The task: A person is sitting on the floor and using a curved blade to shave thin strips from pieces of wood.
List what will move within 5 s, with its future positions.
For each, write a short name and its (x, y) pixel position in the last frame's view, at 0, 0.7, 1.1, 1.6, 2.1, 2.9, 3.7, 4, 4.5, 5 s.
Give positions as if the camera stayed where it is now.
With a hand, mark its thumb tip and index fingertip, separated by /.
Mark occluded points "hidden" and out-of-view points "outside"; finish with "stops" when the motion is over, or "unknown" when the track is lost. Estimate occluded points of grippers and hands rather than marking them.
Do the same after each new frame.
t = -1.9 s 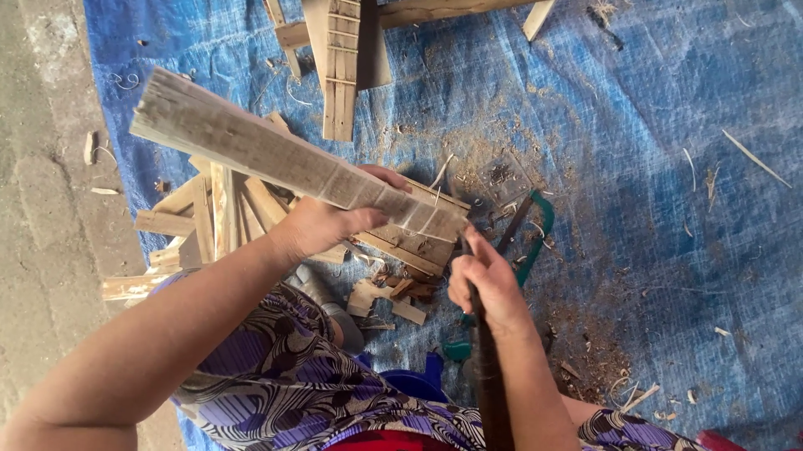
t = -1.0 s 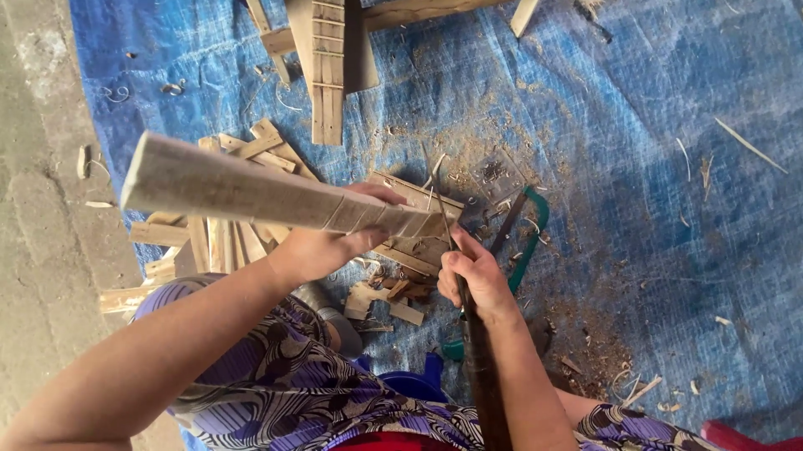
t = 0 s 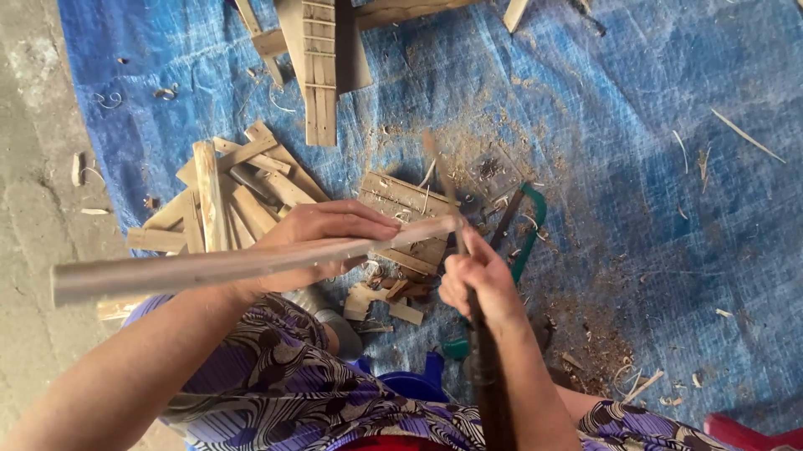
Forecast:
long wooden slat: (279, 259) (269, 217) (277, 228) (256, 203) (245, 199) (272, 142) (413, 184) (435, 200) (431, 227) (418, 246)
curved blade with long dark handle: (472, 291) (475, 281) (465, 283) (459, 282) (483, 284) (452, 293) (434, 349) (418, 339) (422, 329) (438, 286)
left hand: (354, 254)/(387, 237) (374, 229)/(350, 200) (383, 240)/(353, 202) (375, 222)/(345, 202) (365, 213)/(337, 194) (361, 174)/(334, 160) (396, 164)/(419, 191) (427, 178)/(441, 200) (434, 202)/(446, 221) (404, 242)/(415, 238)
right hand: (458, 257)/(449, 213) (447, 257)/(454, 208) (442, 271)/(469, 203) (430, 266)/(442, 220) (468, 245)/(464, 208) (434, 266)/(439, 220) (404, 354)/(416, 254) (392, 345)/(409, 259) (398, 333)/(405, 260) (416, 279)/(415, 239)

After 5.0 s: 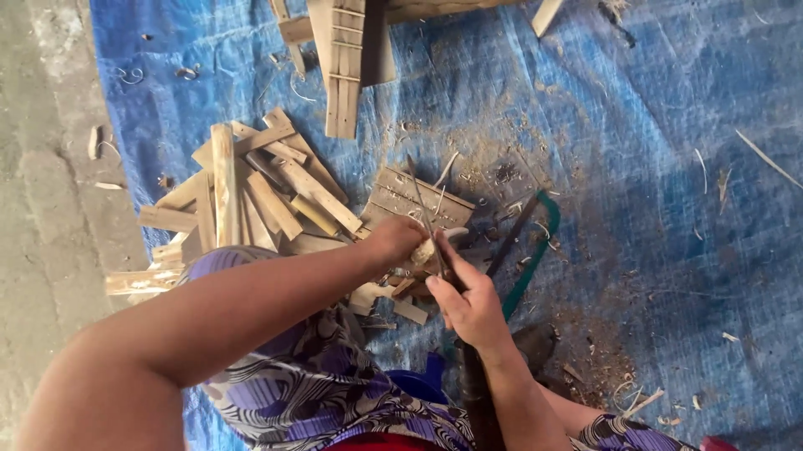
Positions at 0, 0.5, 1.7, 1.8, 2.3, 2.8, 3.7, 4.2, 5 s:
long wooden slat: (433, 246) (408, 235) (394, 230) (393, 231) (388, 230) (387, 231) (387, 228) (386, 226) (379, 196)
curved blade with long dark handle: (455, 288) (460, 283) (423, 288) (444, 299) (431, 285) (433, 286) (454, 290) (452, 289) (490, 261)
left hand: (419, 240)/(430, 237) (401, 251)/(401, 246) (377, 245)/(368, 241) (375, 247)/(367, 243) (367, 242)/(360, 239) (370, 243)/(356, 244) (372, 247)/(353, 247) (381, 242)/(354, 244) (379, 211)/(350, 215)
right hand: (435, 279)/(436, 239) (444, 257)/(424, 280) (407, 273)/(408, 260) (416, 268)/(423, 262) (409, 267)/(411, 261) (417, 265)/(423, 254) (438, 259)/(443, 259) (427, 259)/(438, 258) (475, 237)/(468, 235)

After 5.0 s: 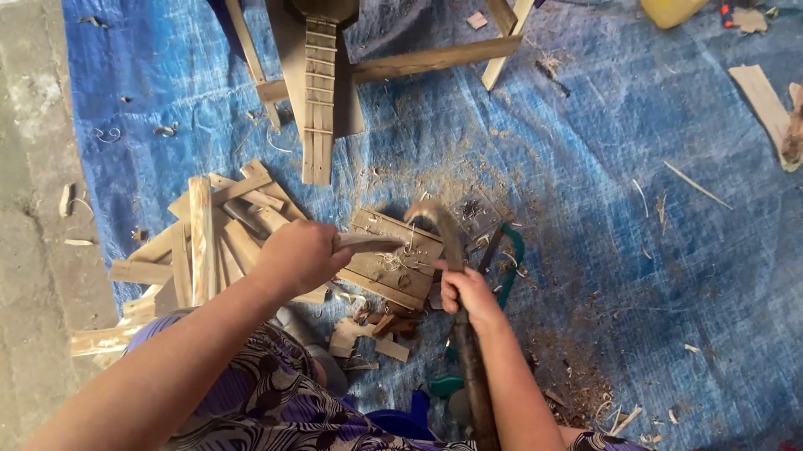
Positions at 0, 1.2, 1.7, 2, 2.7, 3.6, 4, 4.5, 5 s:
long wooden slat: (349, 241) (384, 277) (386, 319) (374, 321) (362, 325) (363, 332) (368, 349) (356, 348) (357, 341)
curved blade with long dark handle: (460, 294) (666, 325) (449, 301) (440, 304) (424, 302) (432, 292) (477, 268) (486, 281) (435, 304)
left hand: (349, 255)/(323, 260) (398, 217)/(417, 225) (412, 277)/(413, 279) (382, 267)/(387, 278) (374, 267)/(380, 270) (379, 270)/(386, 270) (396, 286)/(403, 283) (375, 285)/(386, 293) (379, 272)/(386, 290)
right hand: (445, 272)/(438, 271) (637, 317)/(604, 291) (434, 295)/(435, 292) (419, 291)/(420, 289) (406, 292)/(412, 285) (401, 280)/(399, 251) (454, 256)/(464, 226) (478, 258)/(461, 269) (416, 294)/(415, 276)

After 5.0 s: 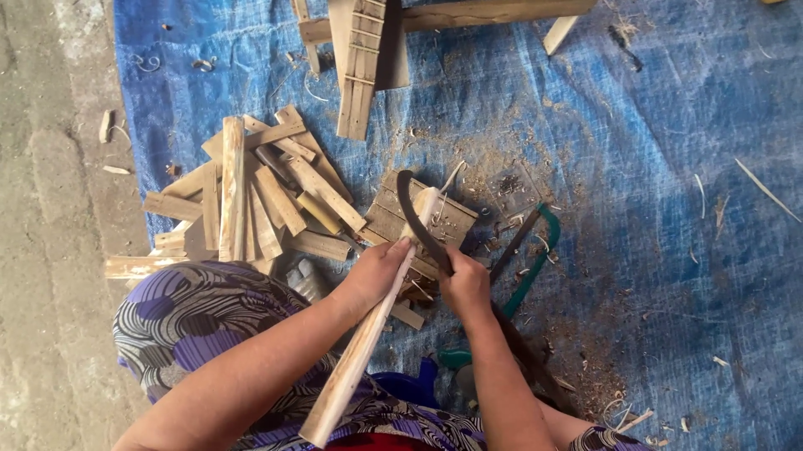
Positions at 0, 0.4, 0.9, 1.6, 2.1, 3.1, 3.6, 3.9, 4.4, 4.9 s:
long wooden slat: (379, 308) (372, 326) (371, 322) (369, 321) (367, 325) (383, 336) (377, 335) stops
curved blade with long dark handle: (460, 278) (480, 265) (460, 276) (465, 270) (465, 274) (491, 260) (497, 281) (475, 278) (480, 275) (470, 271)
left hand: (409, 241)/(413, 260) (428, 277)/(411, 280) (411, 299)/(396, 260) (406, 297)/(390, 262) (407, 298)/(392, 262) (436, 302)/(435, 301) (430, 322)/(422, 291) (412, 312)/(398, 268) (416, 308)/(399, 270) (413, 310)/(398, 276)
right hand: (442, 266)/(443, 247) (456, 250)/(463, 223) (422, 269)/(460, 210) (432, 269)/(455, 221) (431, 267)/(443, 223) (464, 249)/(473, 219) (469, 278)/(484, 219) (440, 273)/(460, 225) (452, 270)/(472, 222) (430, 262)/(450, 224)

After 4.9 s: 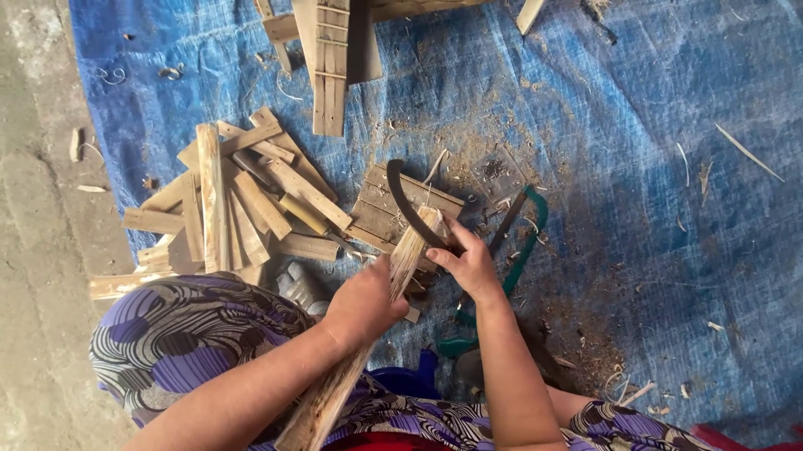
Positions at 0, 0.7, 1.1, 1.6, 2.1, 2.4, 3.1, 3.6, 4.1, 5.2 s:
curved blade with long dark handle: (457, 259) (459, 259) (455, 255) (469, 250) (504, 235) (501, 252) (444, 275) (465, 246) (443, 265) (474, 239)
left hand: (401, 303)/(385, 269) (399, 305)/(380, 269) (410, 302)/(390, 269) (407, 299)/(387, 265) (409, 338)/(397, 294) (406, 302)/(398, 281) (409, 279)/(389, 235) (408, 294)/(397, 256) (402, 275)/(386, 237) (396, 303)/(387, 254)
right hand: (415, 254)/(434, 213) (416, 247)/(434, 210) (420, 239)/(429, 206) (435, 235)/(449, 202) (478, 216)/(487, 202) (476, 234)/(475, 225) (425, 256)/(424, 247) (449, 226)/(451, 228) (426, 249)/(427, 243) (457, 215)/(464, 218)

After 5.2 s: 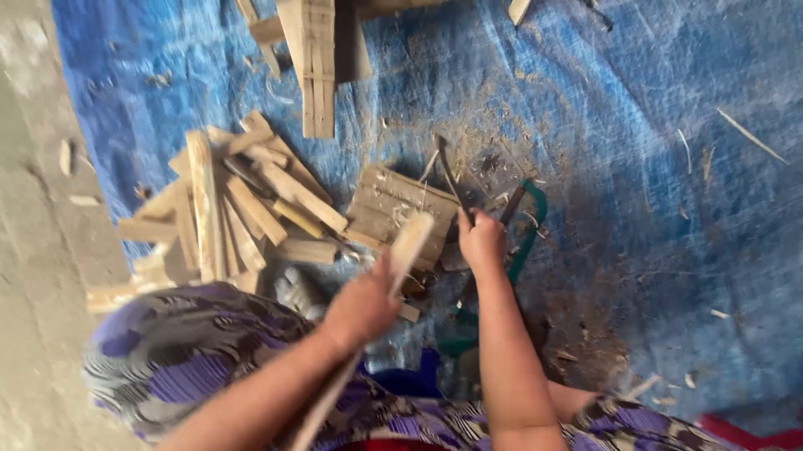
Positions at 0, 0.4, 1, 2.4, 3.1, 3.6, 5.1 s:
curved blade with long dark handle: (478, 238) (447, 267) (444, 245) (467, 263) (449, 267) (462, 256) (461, 265)
left hand: (397, 305)/(388, 255) (396, 282)/(381, 235) (395, 287)/(373, 241) (413, 283)/(410, 269) (409, 295)/(405, 273) (417, 310)/(412, 294) (414, 304)/(394, 261)
right hand: (460, 214)/(467, 216) (427, 256)/(434, 238) (434, 232)/(432, 216) (448, 255)/(452, 215) (421, 247)/(441, 212) (432, 237)/(445, 236) (429, 253)/(437, 225)

